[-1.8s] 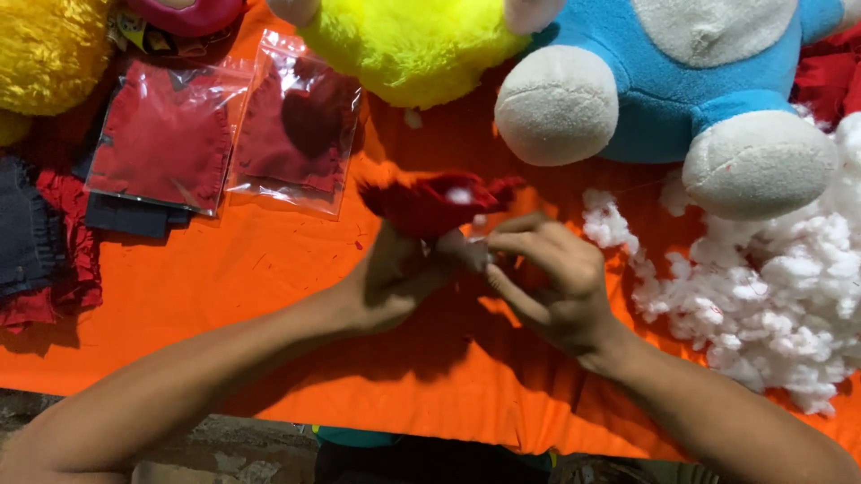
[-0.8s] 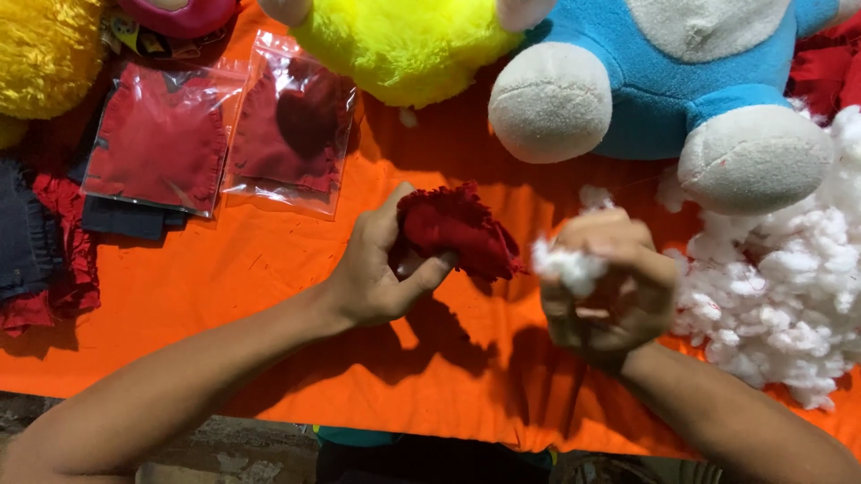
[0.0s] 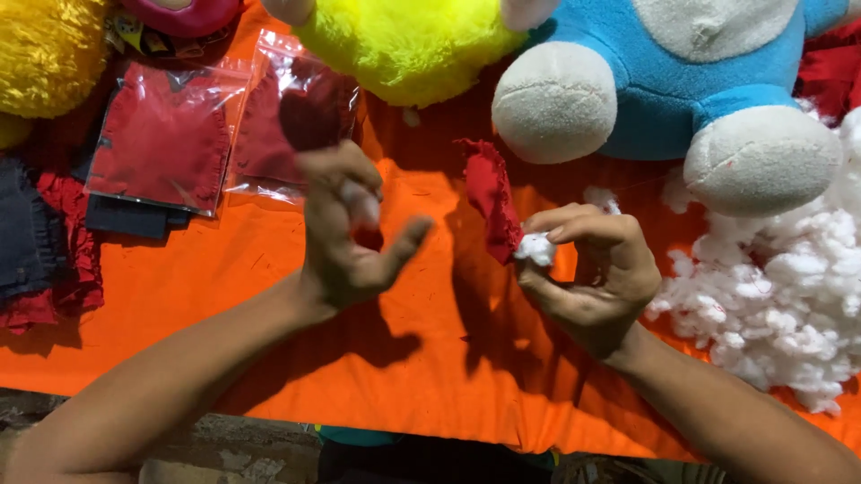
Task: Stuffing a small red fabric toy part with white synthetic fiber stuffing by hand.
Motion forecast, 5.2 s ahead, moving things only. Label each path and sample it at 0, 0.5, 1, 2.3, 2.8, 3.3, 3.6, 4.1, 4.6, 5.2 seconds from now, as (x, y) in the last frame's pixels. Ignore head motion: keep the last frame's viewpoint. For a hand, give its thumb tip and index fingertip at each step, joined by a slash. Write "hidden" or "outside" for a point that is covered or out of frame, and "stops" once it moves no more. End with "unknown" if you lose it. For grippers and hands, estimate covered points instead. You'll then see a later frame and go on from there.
small red fabric pouch: (492, 199) (461, 206) (466, 200) (457, 218) (472, 227) (465, 229) (458, 218) (455, 214) (465, 229) (477, 227)
white stuffing tuft: (534, 249) (494, 247) (496, 247) (527, 284) (547, 283) (531, 291) (515, 282) (496, 258) (507, 269) (488, 267)
small white stuffing tuft: (359, 203) (406, 269) (396, 272) (399, 288) (397, 288) (394, 294) (390, 285) (394, 292) (409, 305) (401, 297)
left hand: (431, 222)/(383, 193) (462, 248)/(447, 255) (457, 247)/(456, 255) (473, 263)/(454, 273) (472, 269)/(451, 275) (462, 263)/(451, 273) (466, 259)/(453, 267) (469, 264)/(457, 269) (464, 283)/(442, 282) (460, 269)/(459, 261)
right hand: (519, 265)/(554, 237) (481, 257)/(475, 241) (487, 259)/(474, 255) (489, 248)/(493, 256) (516, 250)/(516, 257) (513, 254)/(499, 271) (530, 293)/(484, 243) (480, 263)/(466, 266) (479, 258)/(480, 259) (482, 260)/(492, 260)

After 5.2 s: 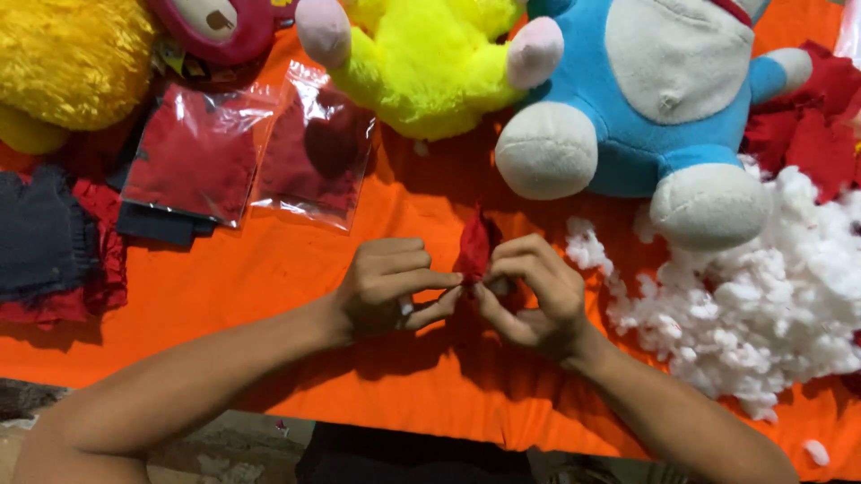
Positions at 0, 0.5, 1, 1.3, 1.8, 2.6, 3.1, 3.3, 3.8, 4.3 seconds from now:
small red fabric pouch: (475, 249) (472, 238) (461, 234) (467, 241) (478, 287) (461, 269) (456, 274) (458, 260) (467, 245) (474, 256)
white stuffing tuft: (483, 284) (470, 282) (467, 269) hidden hidden hidden hidden hidden hidden hidden
small white stuffing tuft: (406, 308) (404, 297) (402, 302) hidden hidden hidden hidden hidden hidden (403, 267)
left hand: (459, 285)/(458, 278) (456, 273)/(459, 267) (450, 276)/(453, 273) (417, 309)/(462, 283) (441, 284)/(469, 247) (446, 285)/(473, 240) (450, 278)/(470, 245) (445, 256)/(449, 251) (443, 244)/(430, 263) (453, 259)/(436, 273)
right hand: (478, 278)/(486, 278) (479, 276)/(479, 271) (471, 276)/(466, 268) (478, 265)/(489, 248) (471, 289)/(487, 287) (474, 271)/(478, 269) (461, 291)/(487, 292) (465, 277)/(477, 287) (479, 274)/(492, 270) (475, 272)/(499, 275)

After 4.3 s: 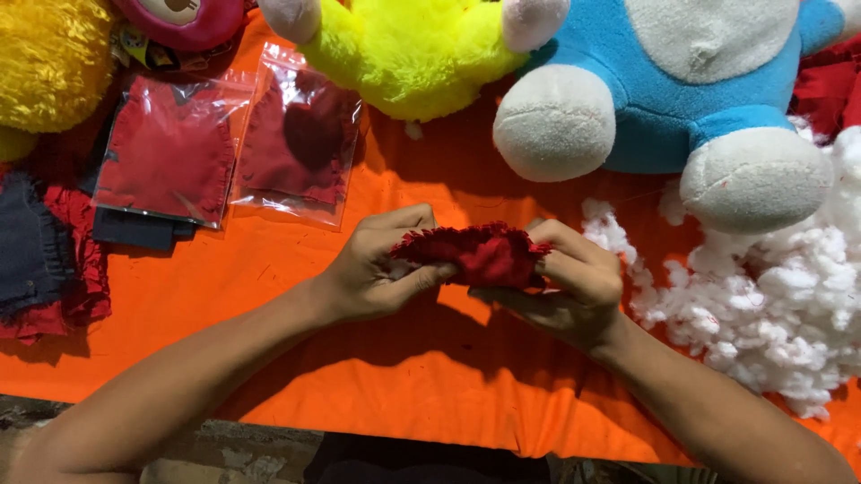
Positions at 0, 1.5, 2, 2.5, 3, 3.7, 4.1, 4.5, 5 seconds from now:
small red fabric pouch: (476, 255) (470, 268) (468, 269) (467, 267) (474, 253) (499, 215) (443, 235) (458, 249) (466, 224)
small white stuffing tuft: (398, 270) hidden hidden hidden hidden hidden hidden (525, 277) hidden
left hand: (453, 259)/(435, 275) (459, 276)/(437, 284) (460, 275)/(446, 280) (458, 277)/(447, 279) (434, 264)/(468, 253) (420, 251)/(400, 281) (385, 223)/(429, 202) (420, 225)/(458, 215) (473, 290)/(462, 274)
right hand: (478, 274)/(506, 277) (461, 289)/(459, 287) (457, 286)/(469, 289) (469, 283)/(484, 297) (494, 266)/(521, 258) (512, 264)/(524, 238) (547, 244)/(532, 225) (499, 278)/(498, 268) (481, 280)/(483, 276)

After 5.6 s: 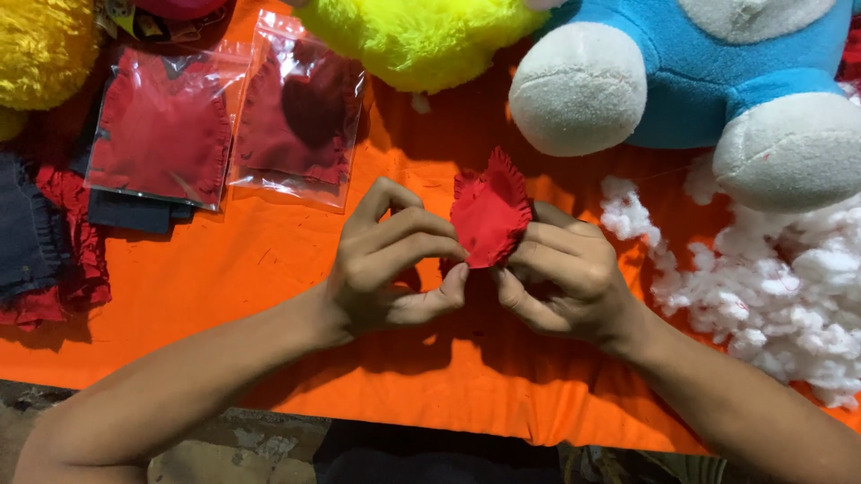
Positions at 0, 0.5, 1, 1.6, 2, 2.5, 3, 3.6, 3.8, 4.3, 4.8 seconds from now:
small red fabric pouch: (488, 215) (480, 204) (456, 216) (457, 211) (464, 214) (459, 214) (467, 216) (469, 212) (463, 209) (468, 230) (473, 256)
small white stuffing tuft: hidden (488, 286) (486, 267) (485, 272) (487, 272) (491, 272) (494, 268) (499, 265) (496, 261) hidden hidden
left hand: (469, 258)/(457, 254) (467, 253)/(448, 253) (470, 267)/(446, 272) (473, 268)/(453, 269) (471, 266)/(459, 266) (473, 265)/(461, 261) (472, 270)/(470, 259) (471, 265)/(471, 254) (470, 257)/(472, 253) (472, 269)/(479, 283) (476, 259)/(484, 211)
right hand: (495, 264)/(496, 264) (492, 302)/(500, 280) (485, 297)/(479, 274) (474, 293)/(487, 271) (486, 280)/(493, 263) (497, 269)/(490, 252) (497, 259)/(509, 213) (497, 266)/(512, 242) (494, 264)/(502, 244) (496, 255)/(517, 235) (501, 260)/(519, 240)

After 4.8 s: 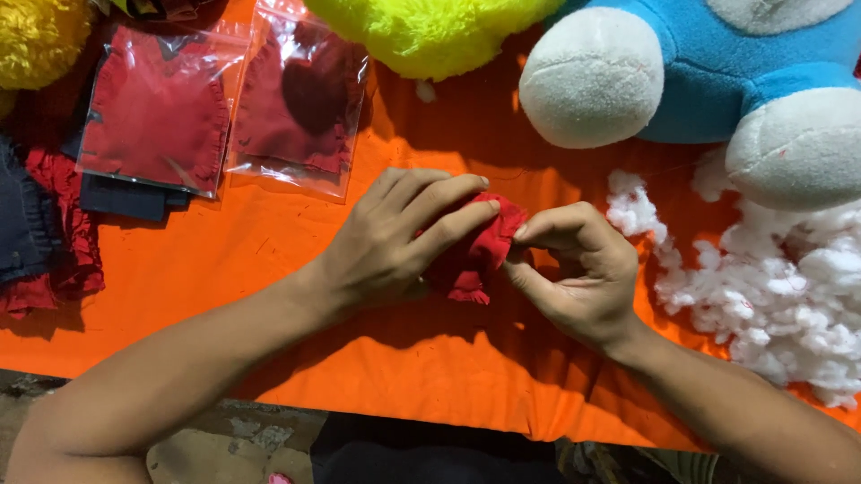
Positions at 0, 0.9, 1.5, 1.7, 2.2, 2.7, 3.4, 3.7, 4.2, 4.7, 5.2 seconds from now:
small red fabric pouch: (478, 250) (467, 269) (470, 268) (469, 280) (477, 272) (479, 282) (488, 244) (475, 248) (490, 302) (483, 266) (477, 260)
elongated white stuffing clump: (632, 206) (632, 206) (632, 206) (632, 206) (632, 206) (632, 206) (632, 206) (632, 206) (492, 242) (494, 222) (478, 201)
white stuffing tuft: hidden hidden hidden hidden hidden hidden hidden hidden hidden (590, 248) (559, 227)
left hand: (480, 253)/(490, 204) (464, 257)/(472, 211) (468, 265)/(487, 253) (466, 276)/(489, 266) (465, 263)/(485, 252) (468, 269)/(484, 263) (441, 227)/(444, 223) (421, 218)/(436, 220) (467, 281)/(482, 269) (458, 247)/(464, 235) (445, 233)/(450, 224)
right hand: (506, 254)/(525, 235) (480, 280)/(489, 275) (489, 261)/(506, 278) (486, 271)/(510, 292) (494, 271)/(513, 297) (469, 287)/(513, 300) (554, 273)/(547, 242) (621, 249)/(642, 185) (509, 261)/(506, 233) (577, 237)/(568, 229) (555, 248)/(552, 227)

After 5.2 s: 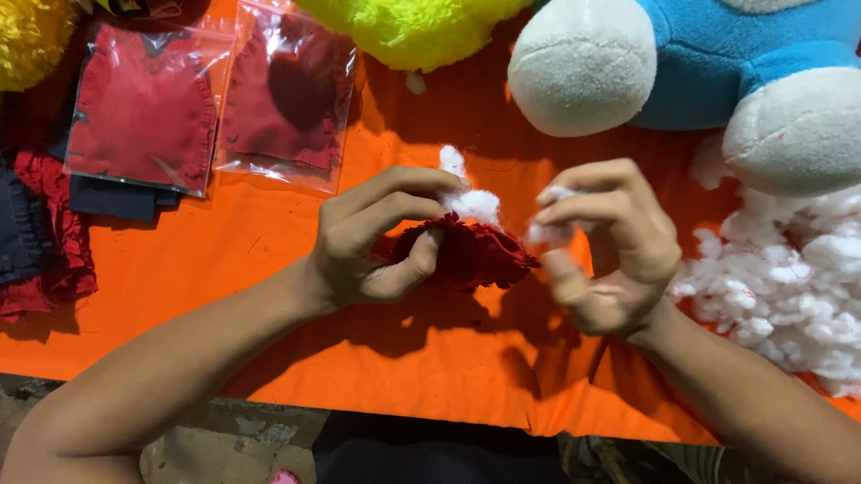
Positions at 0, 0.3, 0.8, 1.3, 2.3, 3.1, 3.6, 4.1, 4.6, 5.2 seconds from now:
small red fabric pouch: (468, 253) (462, 258) (458, 239) (456, 243) (456, 248) (462, 256) (451, 253) (451, 249) (457, 256) (462, 255)
elongated white stuffing clump: (465, 192) (459, 170) (469, 167) stops
white stuffing tuft: (552, 218) (542, 235) (528, 261) (544, 232) (486, 273) (504, 260) (500, 264) (519, 263) (528, 270) (514, 288)
left hand: (434, 226)/(440, 216) (438, 219)/(452, 206) (484, 243)/(507, 240) (463, 244)/(472, 233) (470, 256)/(469, 251) (480, 261)/(472, 271) (486, 273)/(461, 282) (483, 269)/(446, 274) (481, 281)/(447, 288) (476, 262)/(446, 272)
right hand: (548, 240)/(545, 218) (504, 261)/(486, 260) (490, 259)/(503, 258) (538, 238)/(513, 214) (490, 273)/(489, 246) (491, 271)/(510, 227) (486, 272)/(484, 259) (527, 253)/(507, 254) (493, 281)/(501, 274) (514, 302)/(526, 294)

